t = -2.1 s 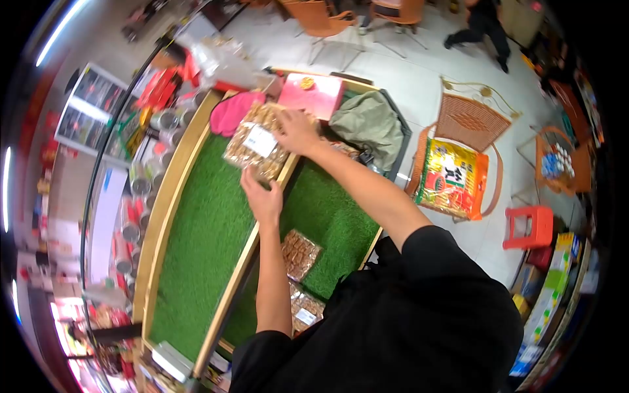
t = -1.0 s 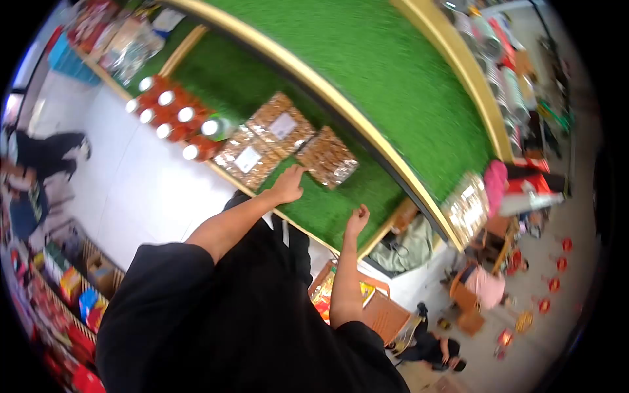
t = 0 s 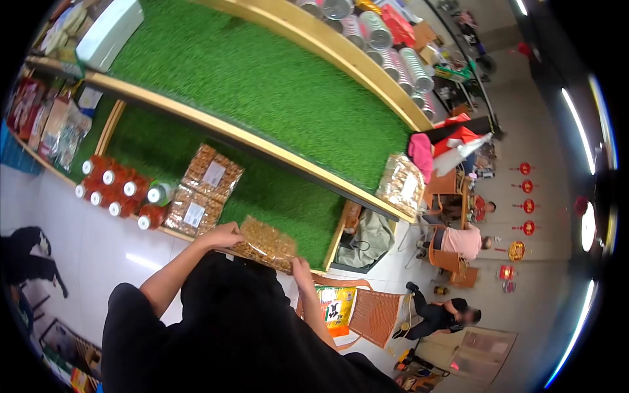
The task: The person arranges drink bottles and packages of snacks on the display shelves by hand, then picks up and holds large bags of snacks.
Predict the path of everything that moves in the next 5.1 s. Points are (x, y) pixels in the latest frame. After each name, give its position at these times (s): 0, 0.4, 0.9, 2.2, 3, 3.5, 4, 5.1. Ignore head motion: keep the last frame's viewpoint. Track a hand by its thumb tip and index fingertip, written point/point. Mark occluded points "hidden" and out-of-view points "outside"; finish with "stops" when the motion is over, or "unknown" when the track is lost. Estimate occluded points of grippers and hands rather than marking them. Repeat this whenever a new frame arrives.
clear pack of golden snacks: (265, 244) (379, 182) (369, 157) stops
clear pack of golden snacks: (193, 213) (193, 213) (193, 213) (192, 215) (297, 236) (325, 227) (341, 127) (325, 116)
left hand: (244, 242)/(237, 241) (341, 222)/(343, 193) (335, 181)/(347, 160) (189, 230)/(178, 231) (262, 245)/(263, 243) (283, 260)/(286, 245) (319, 140)/(311, 111) (306, 137)/(303, 103)
right hand: (293, 261)/(292, 258) (413, 212)/(419, 198) (368, 198)/(383, 188) (209, 212)/(216, 205) (308, 270)/(314, 255) (354, 286)/(358, 282) (357, 180)/(363, 176) (335, 164)/(331, 161)

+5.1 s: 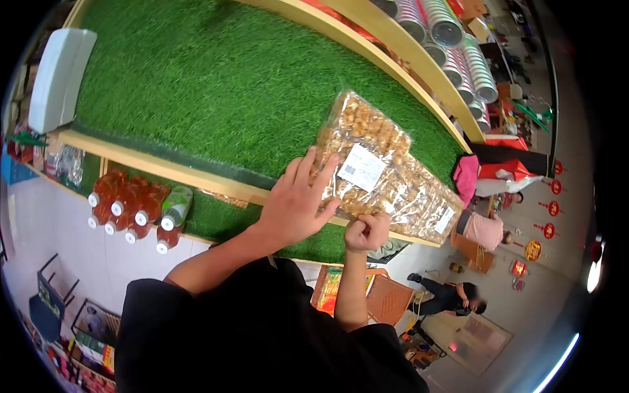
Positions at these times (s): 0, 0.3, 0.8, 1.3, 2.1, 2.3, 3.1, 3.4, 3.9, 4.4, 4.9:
clear pack of golden snacks: (364, 155) (364, 158) (354, 168) stops
clear pack of golden snacks: (224, 198) (224, 198) (225, 182) (247, 207) (265, 239) (257, 269) (323, 275) (279, 130) (265, 136) (269, 153) (269, 153)
left hand: (334, 202)/(335, 158) (325, 211)/(322, 164) (245, 231)/(245, 226) (237, 222)/(234, 215) (252, 260)/(249, 255) (250, 274)/(250, 274) (276, 334)/(265, 350) (228, 188)/(210, 160) (215, 196)/(216, 171) (237, 220)/(237, 186) (354, 216)/(343, 183)
right hand: (367, 220)/(363, 218) (367, 228)/(363, 226) (250, 186)/(249, 169) (255, 239)/(259, 223) (282, 260)/(292, 244) (284, 277)/(289, 260) (347, 307)/(368, 291) (305, 226)/(326, 211) (271, 236)/(291, 213) (268, 315)/(272, 299) (304, 347)/(309, 342)

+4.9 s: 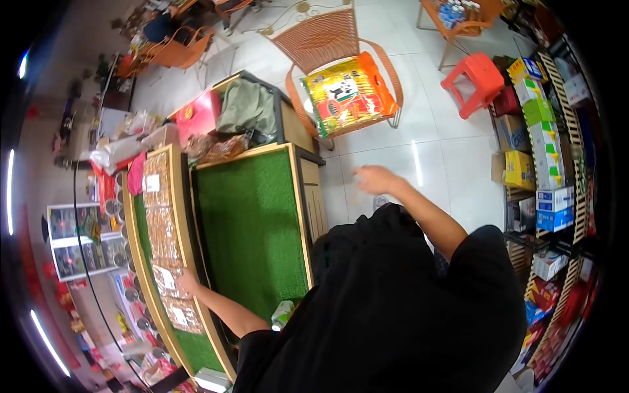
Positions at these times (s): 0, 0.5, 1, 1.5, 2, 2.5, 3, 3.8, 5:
large yellow rice cracker bag: (348, 94) (348, 94) (348, 94) (348, 94) (348, 94) (342, 95) (346, 106) (345, 90) (310, 180)
left hand: (182, 267)/(177, 280) (188, 209)/(170, 224) (190, 198)/(170, 218) (190, 202)/(171, 222) (240, 107)/(240, 111) (314, 100)/(310, 105) (317, 97)/(309, 104) (318, 90)/(318, 94) (308, 219)/(305, 215)
right hand: (362, 187)/(358, 178) (388, 175)/(389, 168) (359, 130)/(360, 130) (369, 116)/(369, 118) (373, 93)/(376, 98) (374, 81)/(378, 79) (374, 83)/(375, 86) (371, 75)/(374, 77) (308, 135)/(304, 133)

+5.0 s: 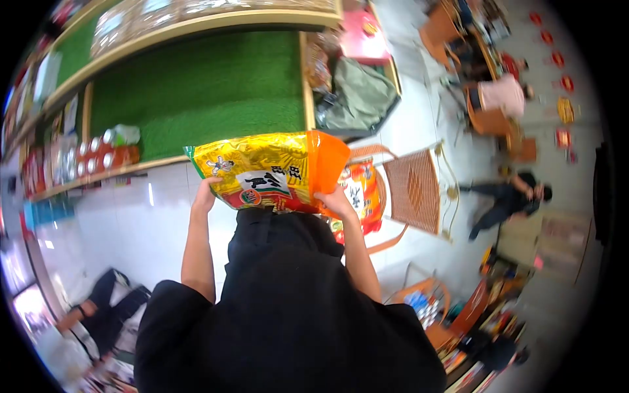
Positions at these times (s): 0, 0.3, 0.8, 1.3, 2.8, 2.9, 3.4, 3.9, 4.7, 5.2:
large yellow rice cracker bag: (267, 175) (249, 177) (261, 163) (258, 94) (264, 93) (262, 93) (271, 86) stops
left hand: (223, 178)/(227, 171) (207, 204)/(208, 193) (218, 179)/(218, 168) (242, 130)/(249, 128) (245, 107)/(249, 111) (225, 109)/(226, 110) (231, 111)/(229, 113) (236, 141)/(235, 139) (351, 171)/(345, 171) (342, 181)/(342, 175)
right hand: (319, 192)/(322, 184) (299, 190)/(297, 171) (310, 174)/(315, 158) (254, 62)/(251, 50) (259, 74)/(255, 57) (260, 75)/(258, 57) (325, 180)/(327, 183) (334, 175)/(339, 175) (340, 254)/(339, 252) (351, 217)/(350, 220)

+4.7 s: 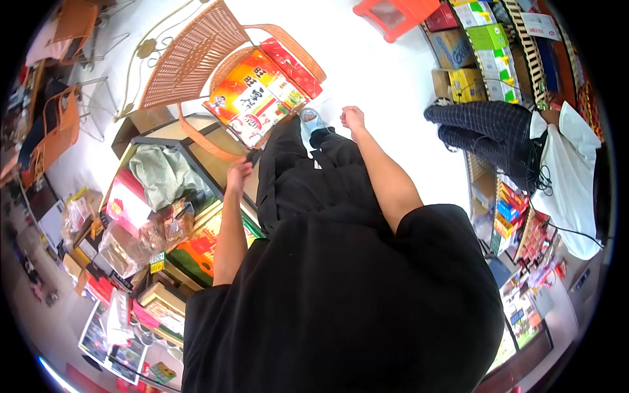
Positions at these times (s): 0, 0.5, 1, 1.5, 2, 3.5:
large orange-red rice cracker bag: (261, 92) (261, 92) (257, 88) (255, 95) (387, 136) (317, 333)
left hand: (243, 162)/(247, 159) (258, 158)/(253, 151) (224, 115)/(224, 117) (216, 105)/(224, 107) (339, 99)/(341, 101) (343, 304)/(339, 300)
right hand: (344, 112)/(342, 111) (292, 99)/(296, 95) (283, 69)/(293, 63) (295, 99)/(299, 99) (414, 197)/(411, 194) (302, 349)/(296, 352)

